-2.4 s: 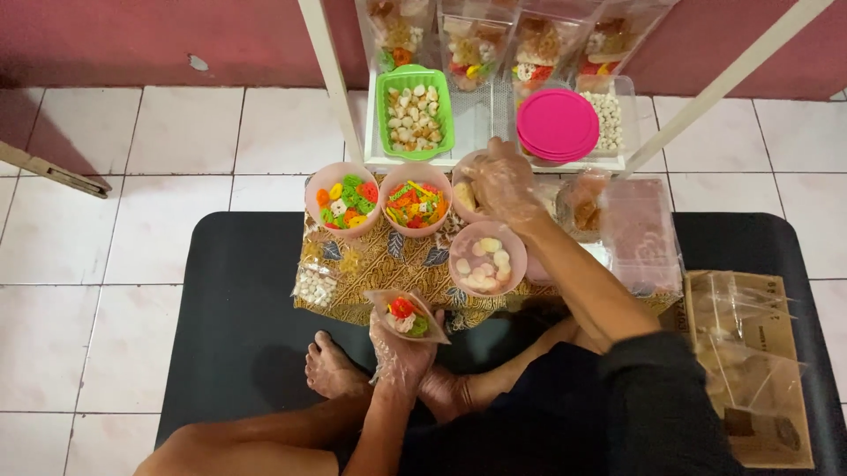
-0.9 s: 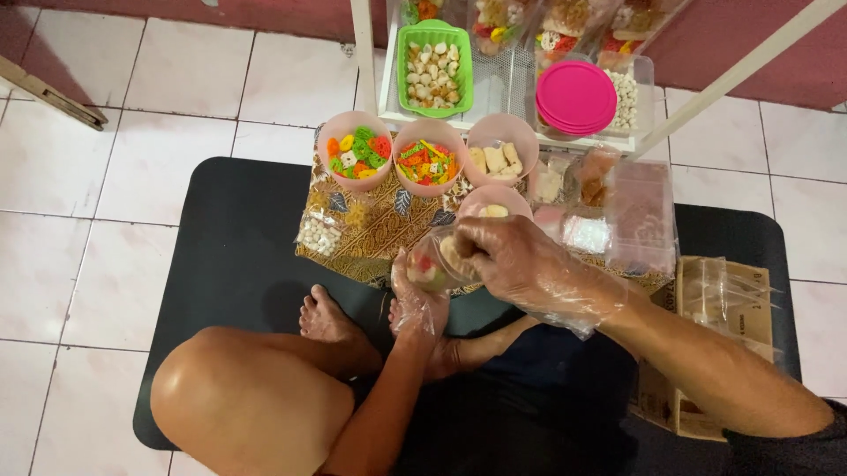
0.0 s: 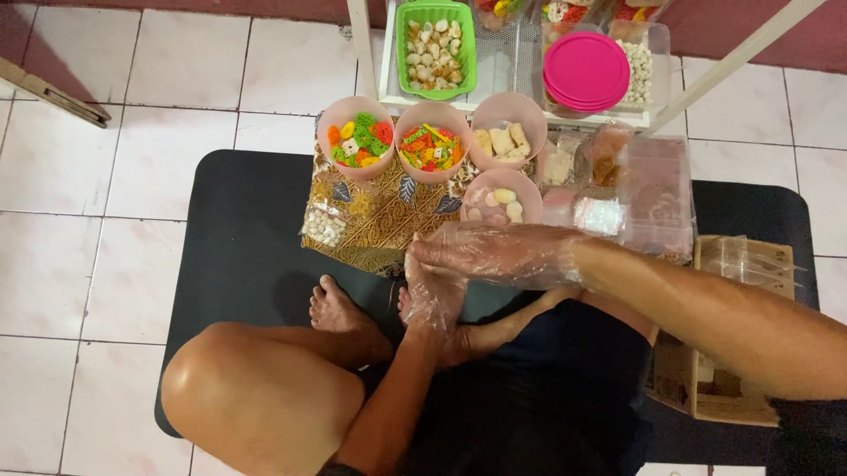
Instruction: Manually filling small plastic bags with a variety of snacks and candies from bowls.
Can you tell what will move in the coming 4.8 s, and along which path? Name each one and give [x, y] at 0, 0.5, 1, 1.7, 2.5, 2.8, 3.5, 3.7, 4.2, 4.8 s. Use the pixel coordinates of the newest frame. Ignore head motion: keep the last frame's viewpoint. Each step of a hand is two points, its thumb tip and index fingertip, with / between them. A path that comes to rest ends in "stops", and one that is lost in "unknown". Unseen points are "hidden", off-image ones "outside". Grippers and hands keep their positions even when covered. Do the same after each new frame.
clear plastic snack bag: [434, 258] [438, 259] [435, 252] [436, 250] [436, 248] [438, 248] [440, 251] [439, 248] [440, 249] [429, 237]
handful of small puffed snacks: hidden hidden hidden hidden hidden hidden hidden hidden [457, 67] [428, 203]
left hand: [399, 233]/[431, 236] [394, 250]/[422, 231] [399, 239]/[426, 223] [398, 234]/[424, 223] [414, 239]/[418, 228] [403, 234]/[419, 227] [418, 246]/[419, 237] [420, 242]/[423, 232] [400, 240]/[420, 234] [393, 232]/[419, 236]
right hand: [464, 271]/[422, 258] [442, 208]/[454, 221] [434, 71]/[431, 65] [437, 67]/[433, 63] [460, 61]/[448, 34] [452, 62]/[444, 61] [454, 76]/[432, 65] [454, 56]/[443, 51] [467, 77]/[475, 79] [453, 211]/[426, 191]

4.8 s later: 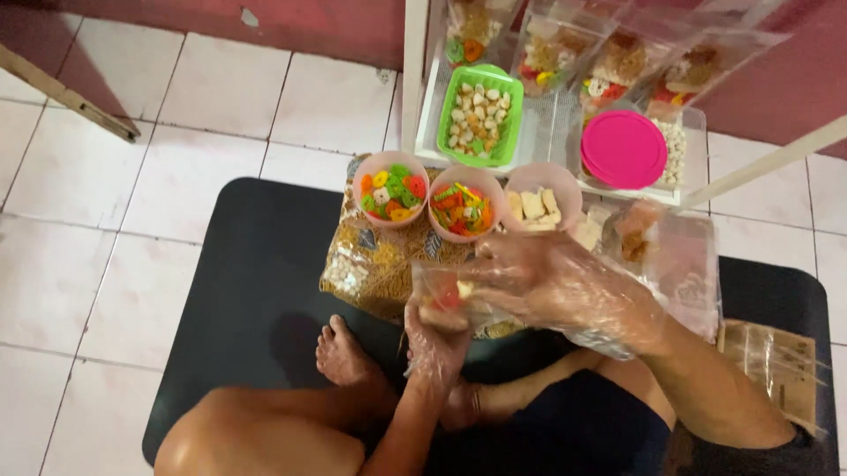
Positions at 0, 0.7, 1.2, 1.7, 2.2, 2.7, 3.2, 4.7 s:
clear plastic snack bag: [447, 294] [468, 308] [471, 307] [465, 304] [449, 313] [446, 314] [439, 317] [290, 293]
beige oblong crackers: [443, 317] [462, 333] [466, 330] [449, 322] hidden hidden hidden [312, 321]
handful of small puffed snacks: [464, 288] hidden hidden [464, 314] [447, 312] [447, 314] [439, 317] [309, 303]
small packet of white balls: [344, 274] [344, 274] [344, 274] [344, 274] [344, 274] [344, 274] [344, 274] [348, 256]
left hand: [412, 288]/[435, 289] [437, 292]/[443, 311] [435, 309]/[460, 307] [421, 292]/[446, 281] [417, 296]/[433, 304] [412, 300]/[434, 297] [407, 294]/[426, 298] [267, 314]/[293, 296]
right hand: [491, 299]/[463, 274] [510, 348]/[499, 316] [513, 351]/[498, 330] [541, 340]/[526, 323] [525, 352]/[522, 344] [489, 359]/[488, 354] [485, 353]/[485, 356] [369, 271]/[362, 254]

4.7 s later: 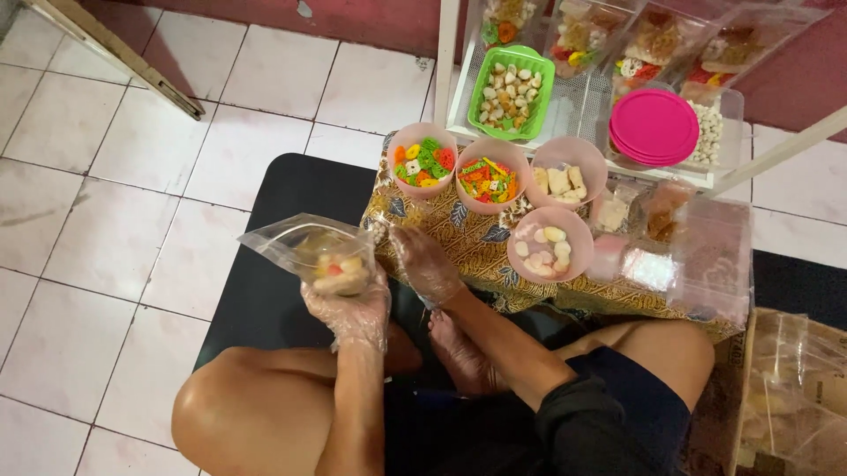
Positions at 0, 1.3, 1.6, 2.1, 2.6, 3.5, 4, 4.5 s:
clear plastic snack bag: [322, 254] [495, 293] [501, 291] [496, 299] [509, 315] [440, 288] [396, 264] [421, 259]
handful of small puffed snacks: [339, 264] [478, 299] [488, 298] hidden hidden hidden hidden hidden
small packet of white balls: [377, 229] [616, 308] [575, 292] hidden hidden [438, 286] hidden hidden
left hand: [300, 270]/[325, 257] [448, 277]/[477, 271] [451, 270]/[476, 275] [461, 290]/[476, 277] [490, 291]/[503, 288] [448, 287]/[440, 265] [367, 279]/[385, 264] [388, 259]/[414, 246]
right hand: [396, 245]/[390, 228] [606, 316]/[606, 303] [574, 314]/[566, 299] [536, 342]/[548, 328] [501, 296]/[489, 319] [477, 218]/[466, 213] [423, 254]/[417, 234] [463, 278]/[454, 259]

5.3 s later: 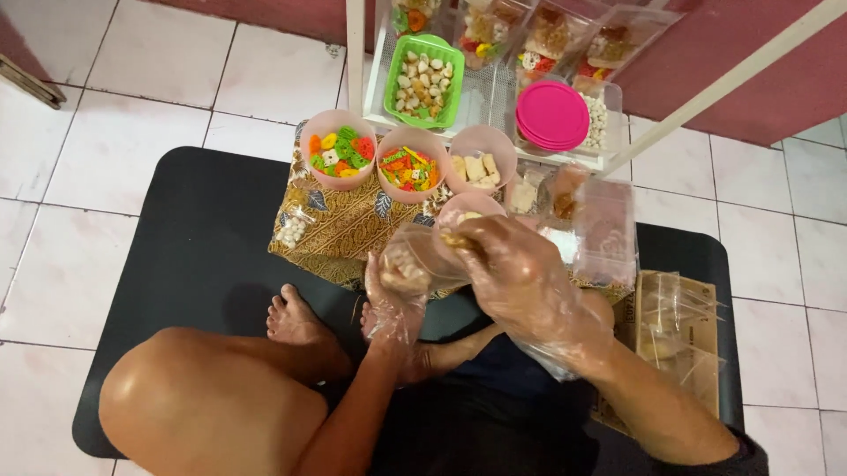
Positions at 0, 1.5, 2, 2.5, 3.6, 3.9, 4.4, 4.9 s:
clear plastic snack bag: [414, 262] [435, 285] [456, 305] [506, 293] [439, 289] stops
small packet of golden crumbs: [458, 242] hidden [435, 290] hidden [428, 287] stops
left hand: [369, 248]/[398, 244] [399, 255]/[420, 266] [423, 264]/[413, 286] [438, 265]/[493, 290] [408, 257]/[437, 268] stops
right hand: [455, 243]/[451, 238] [428, 300]/[422, 291] [500, 389]/[465, 321] [534, 292]/[518, 275] [532, 200]/[528, 195] [536, 196]/[535, 185] [536, 194]/[535, 194] [567, 197]/[570, 188]

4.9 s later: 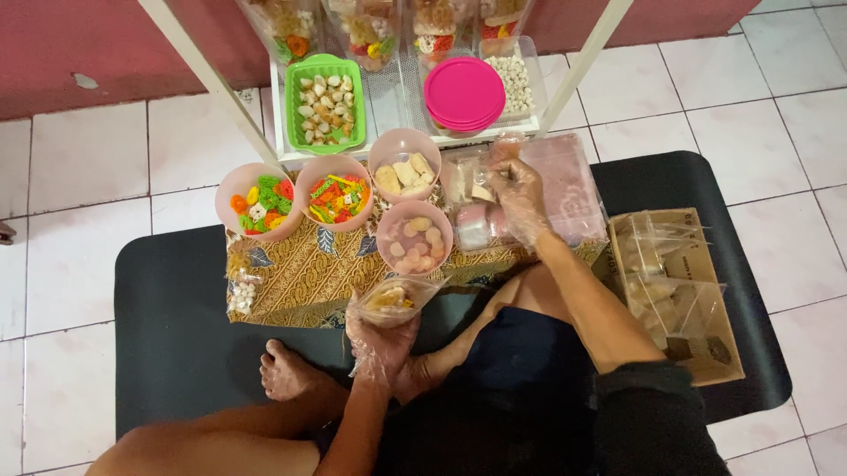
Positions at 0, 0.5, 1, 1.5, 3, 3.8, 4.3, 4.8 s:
clear plastic snack bag: [396, 300] [400, 296] [400, 292] [399, 295] [395, 283] stops
white seasoning sachet: [484, 189] [496, 220] [506, 240] [495, 262] [396, 265] [399, 262] [387, 273] [368, 277]
right hand: [486, 175]/[486, 166] [497, 211]/[504, 206] [523, 223]/[520, 227] [502, 251]/[504, 246] [394, 264]/[386, 262] [415, 285]/[393, 241] [389, 283]/[383, 264] [398, 284]/[369, 287]

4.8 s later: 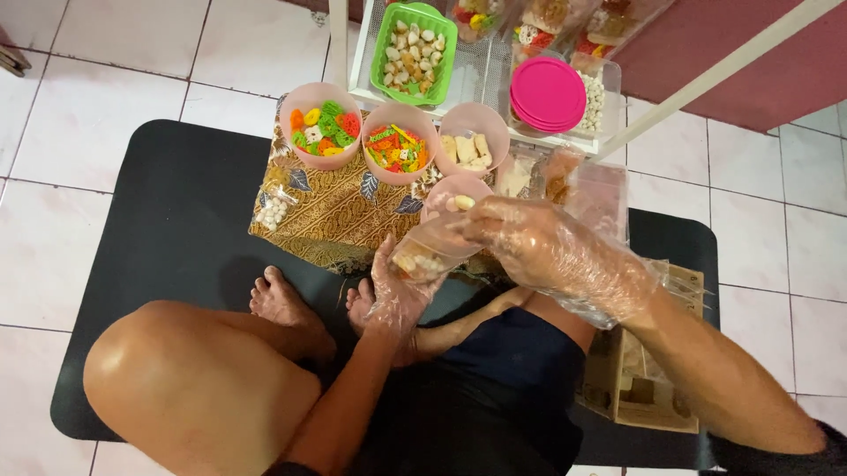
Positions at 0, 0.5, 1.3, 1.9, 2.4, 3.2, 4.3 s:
clear plastic snack bag: [430, 253] [430, 263] [433, 265] [432, 263] [443, 262] [423, 250] [413, 242]
red-brown seasoning sachet: [557, 188] [557, 188] [557, 188] [557, 188] [557, 188] [557, 188] [582, 206]
left hand: [384, 234]/[420, 238] [399, 230]/[431, 240] [403, 235]/[425, 248] [402, 231]/[427, 244] [492, 288]/[424, 247] [396, 234]/[420, 229] [382, 237]/[408, 237]
right hand: [485, 243]/[457, 236] [415, 254]/[419, 263] [428, 271]/[417, 270] [426, 274]/[437, 283] [445, 275]/[439, 276] [599, 176]/[590, 162] [596, 200]/[590, 189]

